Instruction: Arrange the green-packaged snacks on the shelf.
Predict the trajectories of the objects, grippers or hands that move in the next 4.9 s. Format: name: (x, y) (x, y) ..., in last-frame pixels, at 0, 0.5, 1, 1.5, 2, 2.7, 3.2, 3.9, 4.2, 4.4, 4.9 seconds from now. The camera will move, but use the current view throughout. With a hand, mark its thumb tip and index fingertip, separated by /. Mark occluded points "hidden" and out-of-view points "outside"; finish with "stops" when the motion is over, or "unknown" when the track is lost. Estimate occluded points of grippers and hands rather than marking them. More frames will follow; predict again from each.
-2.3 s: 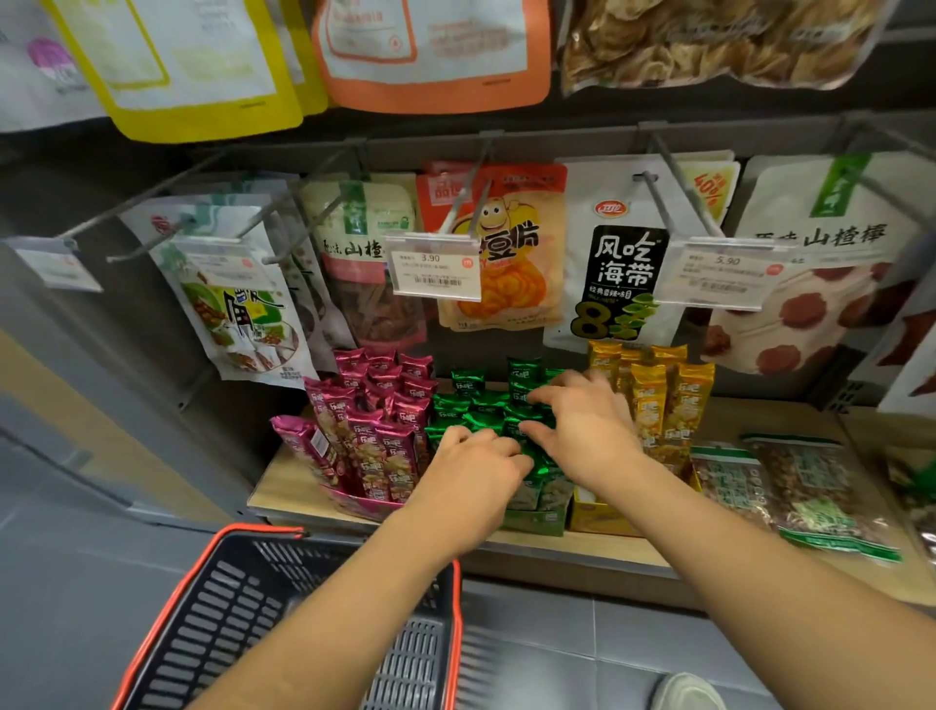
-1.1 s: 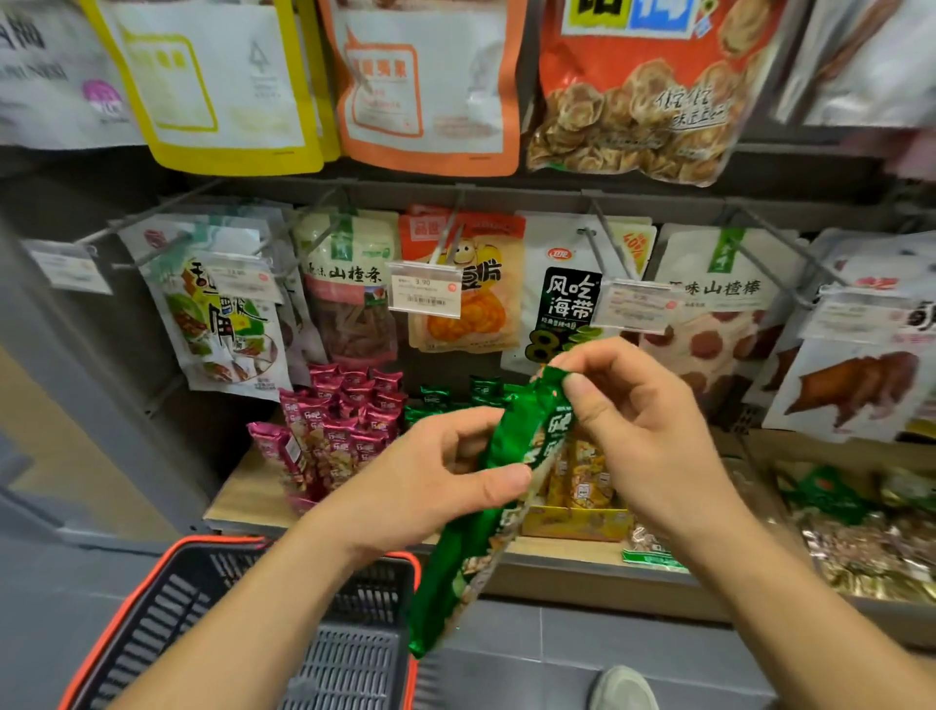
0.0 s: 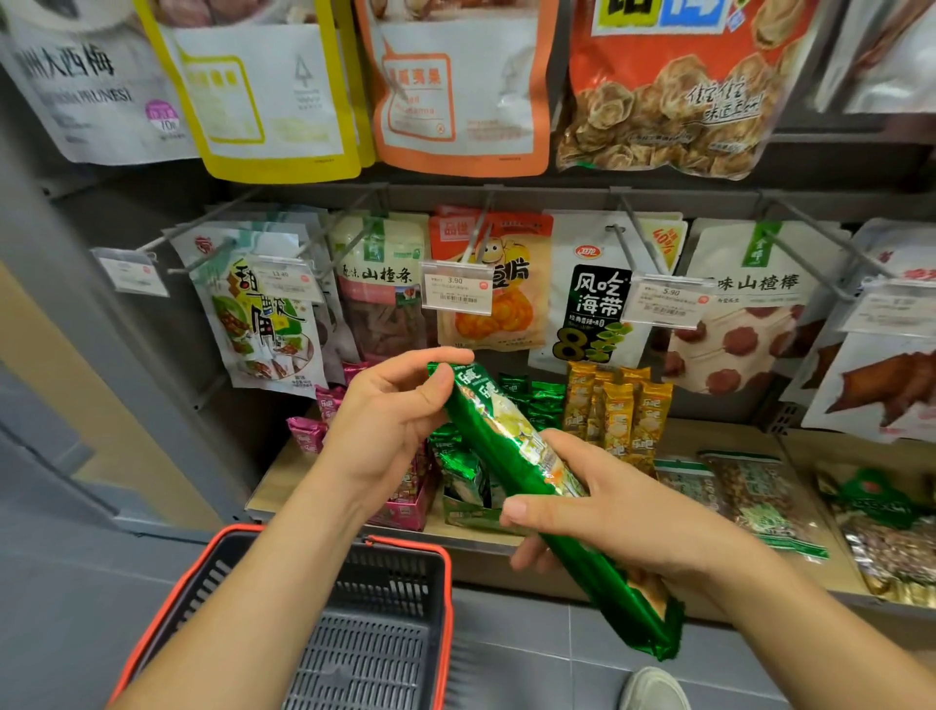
long green snack packet: (553, 505) (554, 492) (538, 476) (491, 457) (496, 447) (548, 520) (619, 440) (580, 432) (581, 420) (566, 424) (567, 409)
left hand: (453, 379)/(474, 360) (454, 375)/(475, 397) (446, 391)/(465, 379) (422, 361)/(428, 362) (490, 396)/(490, 397) (583, 510)/(579, 477) (555, 552)/(564, 502) (491, 486)/(499, 424) (474, 447)/(480, 426) (457, 448)/(462, 416) (477, 452)/(487, 423)
right hand: (500, 515)/(499, 470) (519, 456)/(526, 460) (507, 485)/(530, 439) (523, 472)/(513, 445) (512, 470)/(510, 460) (577, 406)/(577, 392) (684, 359)/(678, 353) (665, 392)/(660, 387) (664, 389)/(670, 365) (647, 398)/(646, 375) (624, 390)/(615, 329)

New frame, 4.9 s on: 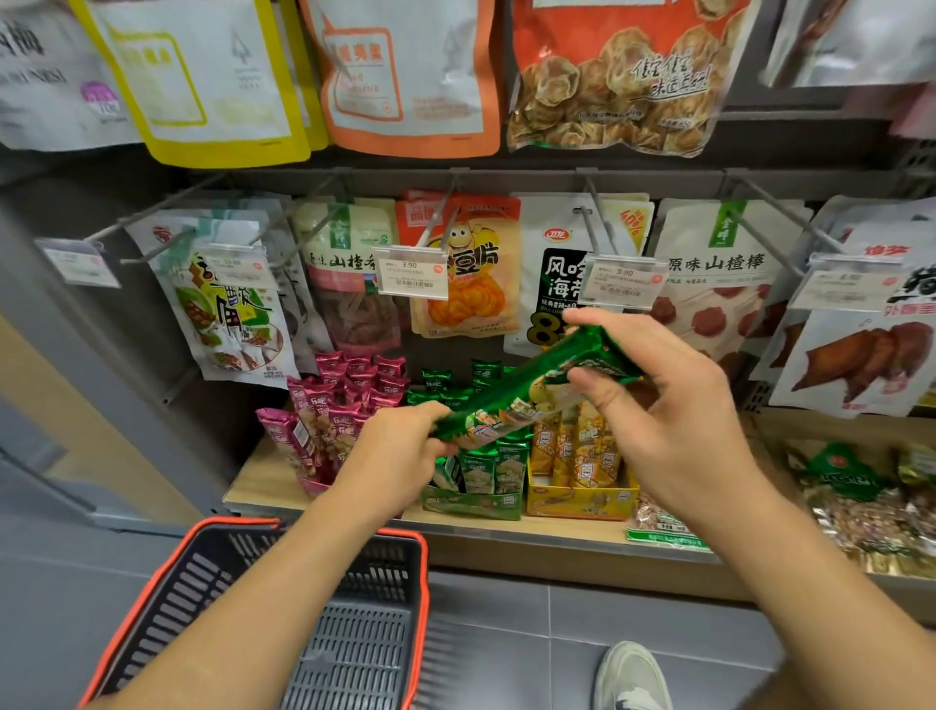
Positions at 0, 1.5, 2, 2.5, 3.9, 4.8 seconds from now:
long green snack packet: (526, 392) (486, 384) (476, 413) hidden hidden hidden
long green snack packet: hidden hidden hidden (486, 388) (468, 433) (468, 452)
left hand: (443, 438)/(454, 408) (453, 423)/(458, 401) (471, 409)/(481, 375) (483, 450)/(481, 422) (473, 426)/(465, 380) (418, 354)/(421, 341)
right hand: (574, 371)/(563, 310) (514, 348)/(502, 311) (483, 409)/(483, 399) (485, 379)/(493, 366) (457, 452)/(480, 368) (458, 454)/(458, 455)

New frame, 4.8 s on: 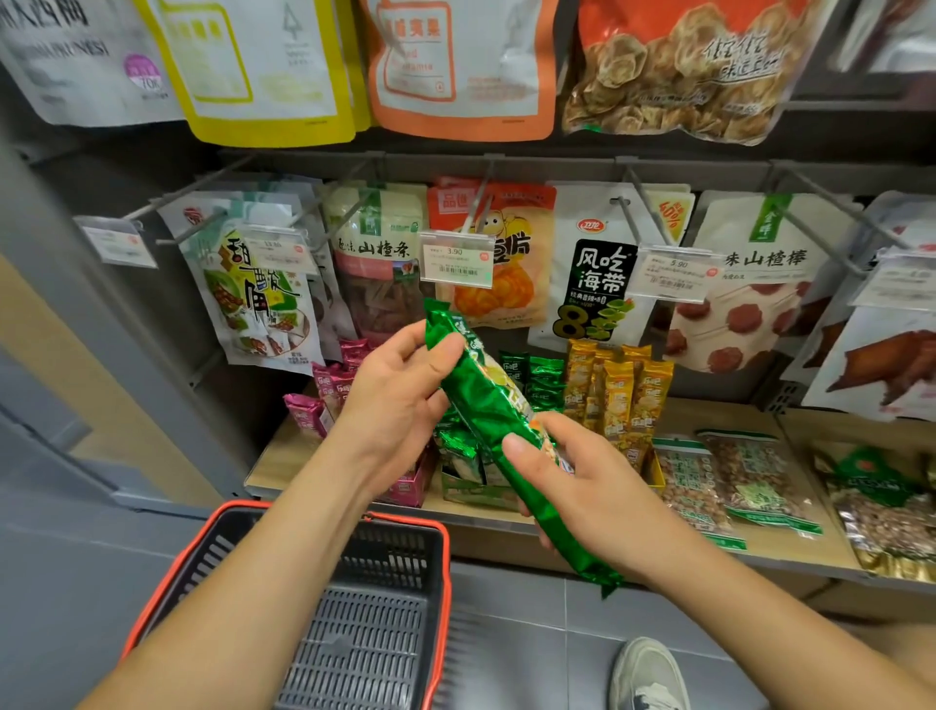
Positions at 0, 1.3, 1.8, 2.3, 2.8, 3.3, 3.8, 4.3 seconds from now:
long green snack packet: (515, 444) (613, 413) (604, 421) (557, 424) (506, 430) (509, 430) (500, 361) (516, 387)
left hand: (465, 342)/(464, 330) (588, 574)/(600, 514) (576, 555)/(590, 498) (571, 474)/(566, 418) (476, 358)/(472, 380) (449, 364)/(466, 335) (460, 350)/(470, 306) (501, 387)/(518, 352)
right hand: (509, 445)/(503, 446) (608, 343)/(605, 360) (591, 359)/(604, 341) (558, 401)/(528, 380) (555, 531)/(549, 469) (558, 490)/(557, 448) (544, 395)/(549, 358) (540, 409)/(543, 381)

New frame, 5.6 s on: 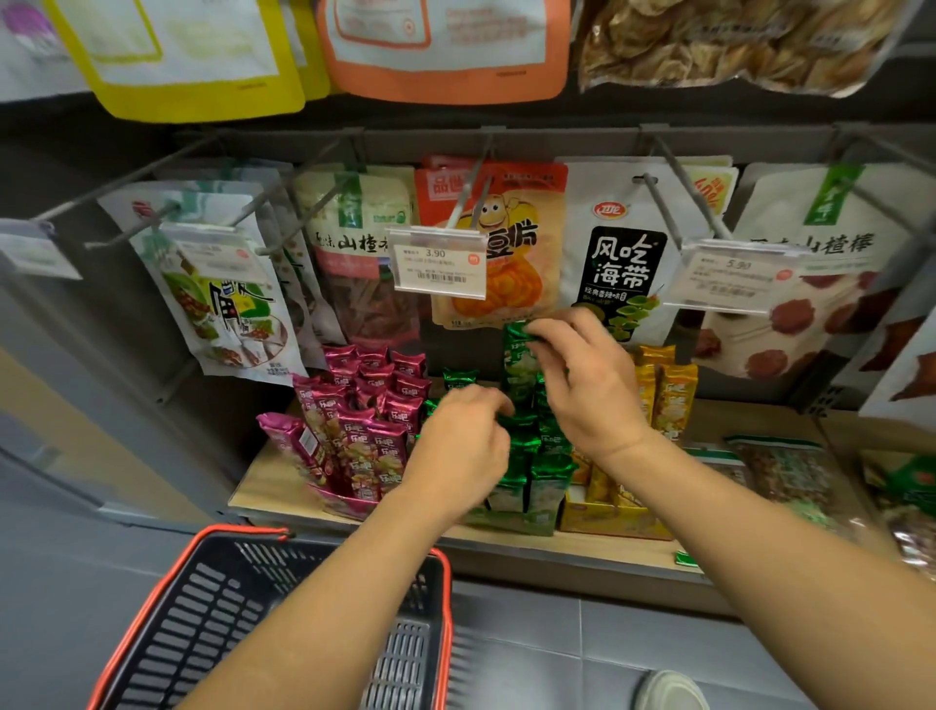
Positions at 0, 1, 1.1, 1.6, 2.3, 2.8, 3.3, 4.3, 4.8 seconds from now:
long green snack packet: (522, 373) (539, 528) (538, 533) (533, 522) (503, 491) (532, 530) (551, 614) (629, 471) (620, 456)
left hand: (494, 420)/(511, 402) (440, 380)/(472, 379) (435, 393)/(468, 393) (410, 379)/(446, 391) (440, 384)/(436, 376) (504, 419)/(509, 414) (607, 526)/(607, 506) (567, 561)/(557, 490) (528, 538)/(483, 468)
right hand: (535, 338)/(531, 326) (530, 539)/(506, 510) (523, 552)/(519, 526) (509, 571)/(518, 491) (540, 510)/(521, 492) (517, 528)/(523, 514) (573, 467)/(556, 464) (696, 425)/(691, 388) (727, 408)/(719, 391)

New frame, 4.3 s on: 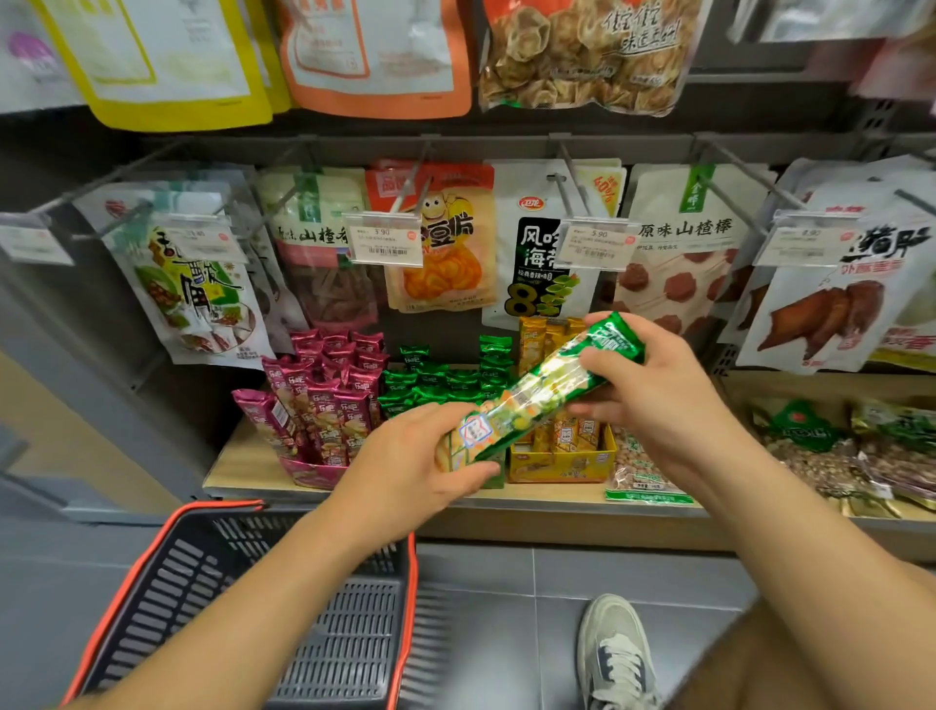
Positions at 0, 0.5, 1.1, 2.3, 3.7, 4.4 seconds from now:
long green snack packet: (538, 392) (530, 381) (497, 372) (468, 336) hidden hidden
long green snack packet: hidden hidden hidden hidden (396, 397) (441, 427)
left hand: (495, 463)/(488, 415) (463, 441)/(429, 402) (376, 391)/(379, 383) (453, 386)/(457, 361) (377, 358)/(387, 357) (353, 313)/(350, 299)
right hand: (583, 354)/(578, 327) (604, 341)/(599, 329) (555, 350)/(545, 325) (460, 312)/(457, 280) (446, 411)/(446, 386) (394, 397)/(383, 373)

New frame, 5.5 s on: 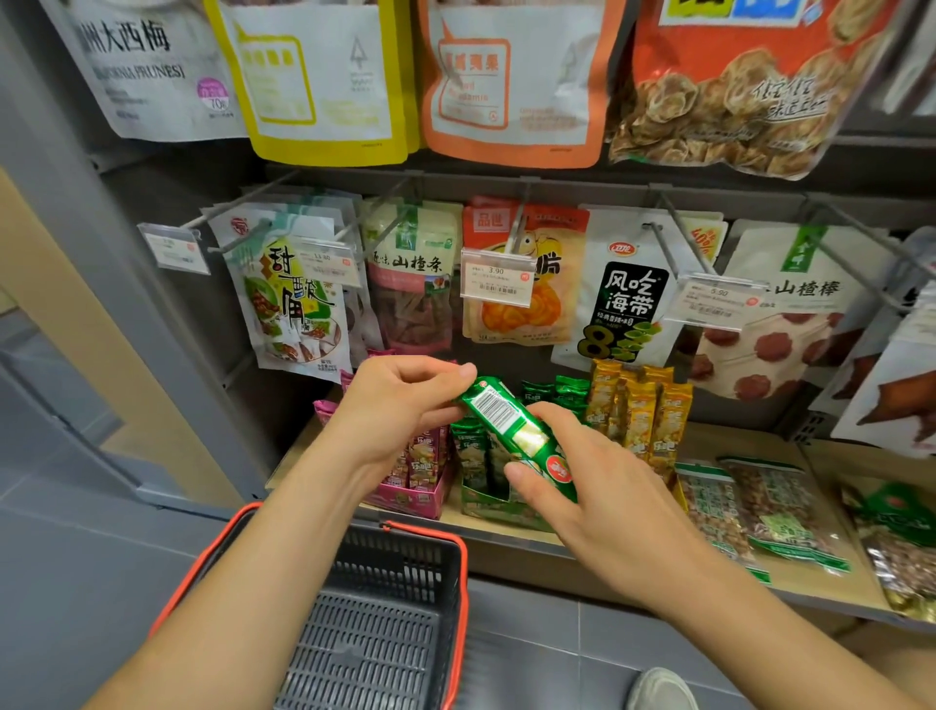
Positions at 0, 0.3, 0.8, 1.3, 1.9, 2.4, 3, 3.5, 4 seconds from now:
long green snack packet: (548, 461) (534, 472) (520, 468) (540, 529) (552, 472) (609, 428) (608, 420) (575, 416) (527, 436)
left hand: (476, 369)/(481, 380) (452, 338)/(464, 349) (492, 367)/(498, 373) (566, 468)/(562, 444) (585, 478)/(573, 454) (563, 494)/(541, 479) (480, 422)/(498, 417) (454, 415)/(459, 396) (488, 474)/(481, 431)
right hand: (507, 468)/(516, 410) (526, 448)/(508, 463) (509, 455)/(498, 440) (542, 433)/(529, 412) (588, 399)/(587, 381) (659, 383)/(654, 369) (697, 401)/(689, 378) (644, 411)/(663, 392) (551, 433)/(550, 414)

